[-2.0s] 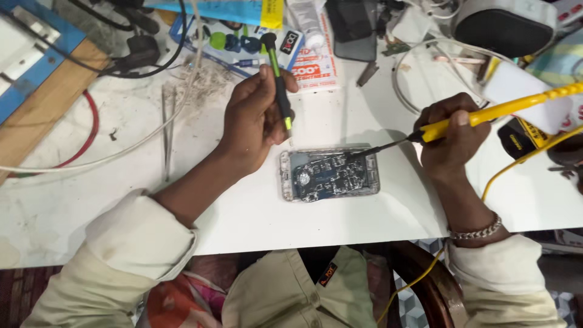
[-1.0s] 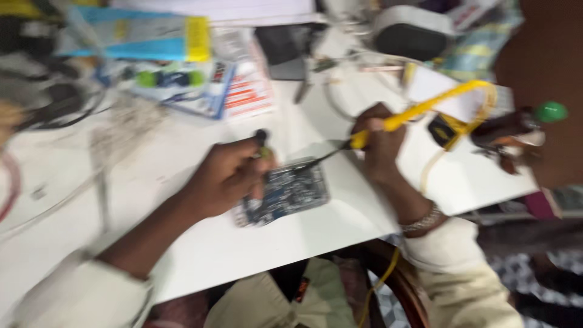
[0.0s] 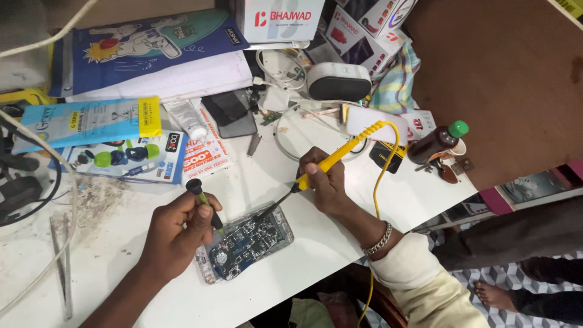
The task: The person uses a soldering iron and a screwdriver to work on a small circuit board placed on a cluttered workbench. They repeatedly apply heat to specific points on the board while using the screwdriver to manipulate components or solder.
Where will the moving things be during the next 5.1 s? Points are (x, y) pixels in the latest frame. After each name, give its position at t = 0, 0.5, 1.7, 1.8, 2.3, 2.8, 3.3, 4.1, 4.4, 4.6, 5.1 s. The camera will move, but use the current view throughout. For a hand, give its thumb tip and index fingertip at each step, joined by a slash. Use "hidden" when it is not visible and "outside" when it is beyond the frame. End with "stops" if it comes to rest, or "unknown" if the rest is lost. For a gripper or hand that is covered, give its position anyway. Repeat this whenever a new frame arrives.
black and green screwdriver: (208, 208) (204, 212) (200, 210) (191, 206) (169, 193) (205, 210) (187, 228) (195, 234) (202, 235) (199, 233) (193, 229)
left hand: (211, 206)/(218, 214) (205, 207)/(213, 222) (210, 227)/(208, 220) (204, 224)/(204, 213) (166, 189)/(181, 195) (216, 218)/(217, 219) (216, 221)/(196, 243) (220, 232)/(217, 240) (224, 238)/(221, 244) (224, 232)/(218, 238) (219, 224)/(214, 236)
right hand: (312, 165)/(305, 173) (311, 164)/(306, 173) (317, 163)/(311, 167) (318, 162)/(312, 165) (325, 161)/(314, 159) (325, 154)/(314, 166) (316, 160)/(312, 169) (317, 166)/(311, 173) stops

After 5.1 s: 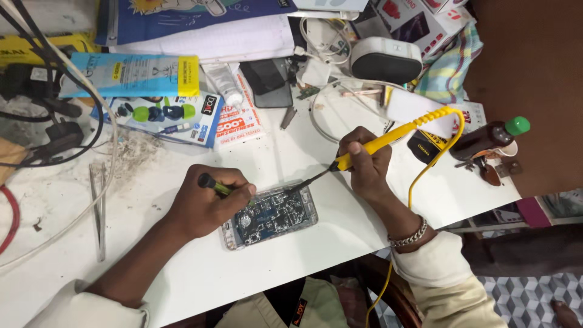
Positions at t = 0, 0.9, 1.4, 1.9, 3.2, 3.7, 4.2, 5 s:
left hand: (250, 190)/(244, 201) (247, 203)/(245, 203) (244, 204)/(244, 202) (243, 203)/(245, 201) (230, 180)/(238, 192) (234, 186)/(240, 190) (234, 200)/(239, 196) (230, 197)/(227, 196)
right hand: (354, 143)/(345, 153) (361, 144)/(350, 151) (361, 143)/(348, 152) (353, 143)/(346, 154) (359, 146)/(352, 155) (363, 149)/(354, 156) stops

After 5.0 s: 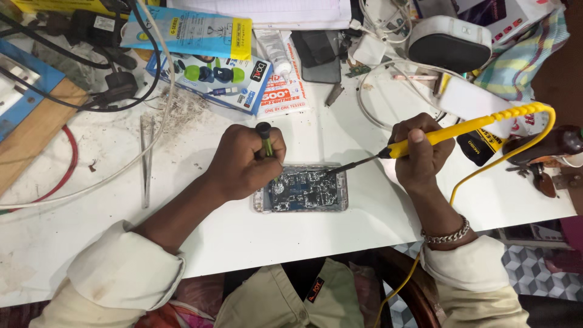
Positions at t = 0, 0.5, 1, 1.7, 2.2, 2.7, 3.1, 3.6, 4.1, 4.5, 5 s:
yellow soldering iron: (426, 138) (420, 136) (407, 139) (407, 138) (410, 137) (412, 140) (418, 133) (413, 134) (412, 135) (413, 136) (411, 144)
black and green screwdriver: (269, 152) (242, 145) (280, 167) (277, 171) (277, 168) stops
left hand: (274, 167)/(271, 166) (275, 141)/(257, 153) (291, 174)/(266, 175) (283, 183)/(286, 163) (283, 182)/(280, 162) (285, 180)/(275, 167) stops
right hand: (417, 132)/(409, 143) (412, 133)/(397, 135) (398, 140)/(382, 136) (397, 140)/(381, 138) (400, 137)/(384, 136) (393, 136)/(385, 139) (403, 129)/(392, 133) (400, 130)/(387, 134) (400, 130)/(387, 134) (398, 132)/(387, 135) (389, 139)/(384, 144)

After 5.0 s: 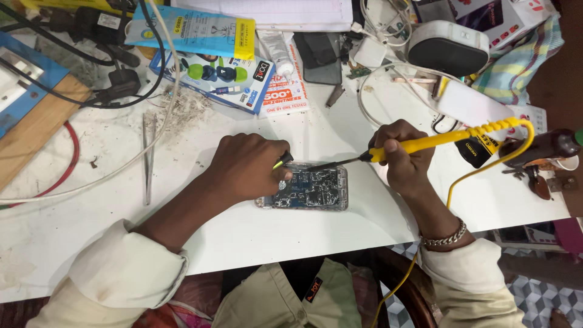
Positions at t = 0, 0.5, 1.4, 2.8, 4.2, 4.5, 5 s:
yellow soldering iron: (412, 146) (416, 139) (420, 172) (415, 89) (423, 115) (420, 114) (415, 116)
black and green screwdriver: (278, 164) (279, 165) (251, 150) (284, 156) (272, 143) (243, 138) (264, 138)
left hand: (286, 176)/(275, 164) (288, 175)/(277, 162) (253, 116)/(274, 141) (304, 171)/(287, 165) (278, 129)/(277, 139) (241, 95)/(250, 138) (255, 106)/(275, 122)
right hand: (390, 140)/(385, 145) (401, 133)/(392, 137) (388, 159)/(391, 147) (419, 79)/(397, 100) (416, 105)/(411, 123) (416, 104)/(413, 121) (410, 108)/(401, 125)

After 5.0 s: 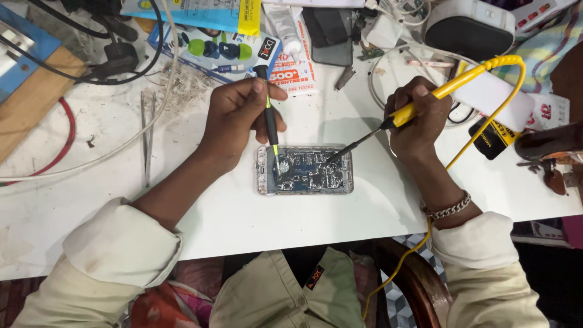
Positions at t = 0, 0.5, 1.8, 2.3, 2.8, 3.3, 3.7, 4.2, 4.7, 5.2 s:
black and green screwdriver: (270, 118) (278, 115) (284, 129) (278, 130) (260, 128) (270, 108) (270, 100) (267, 97) (274, 108) (283, 110)
left hand: (260, 84)/(281, 103) (281, 112)/(283, 97) (292, 128)/(286, 121) (287, 116)/(283, 118) (271, 91)/(275, 111) (266, 88)/(272, 89) (251, 86)/(255, 74) (255, 82)/(255, 58) (266, 93)/(257, 57) (280, 100)/(263, 66)

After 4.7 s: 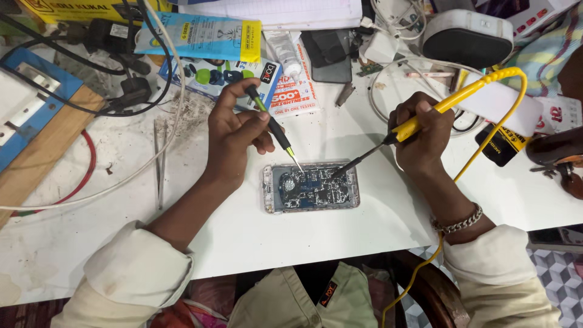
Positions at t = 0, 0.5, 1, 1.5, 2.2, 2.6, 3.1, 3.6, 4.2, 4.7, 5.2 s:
yellow soldering iron: (430, 112) (430, 113) (428, 113) (429, 114) (425, 111) (417, 111) (410, 113) (406, 114) stops
black and green screwdriver: (275, 128) (284, 130) (280, 127) (283, 129) (286, 129) (286, 129) (287, 131) stops
left hand: (265, 115)/(257, 83) (280, 120)/(263, 90) (274, 119)/(263, 79) (284, 124)/(269, 84) (286, 126)/(271, 89) (286, 125)/(271, 89) (289, 128)/(272, 91) (287, 127)/(270, 95) (288, 129)/(272, 95) stops
right hand: (426, 104)/(413, 121) (422, 109)/(414, 126) (423, 108)/(414, 124) (421, 110)/(413, 125) (417, 105)/(406, 121) (410, 102)/(397, 116) (400, 105)/(385, 118) (395, 108)/(383, 120) stops

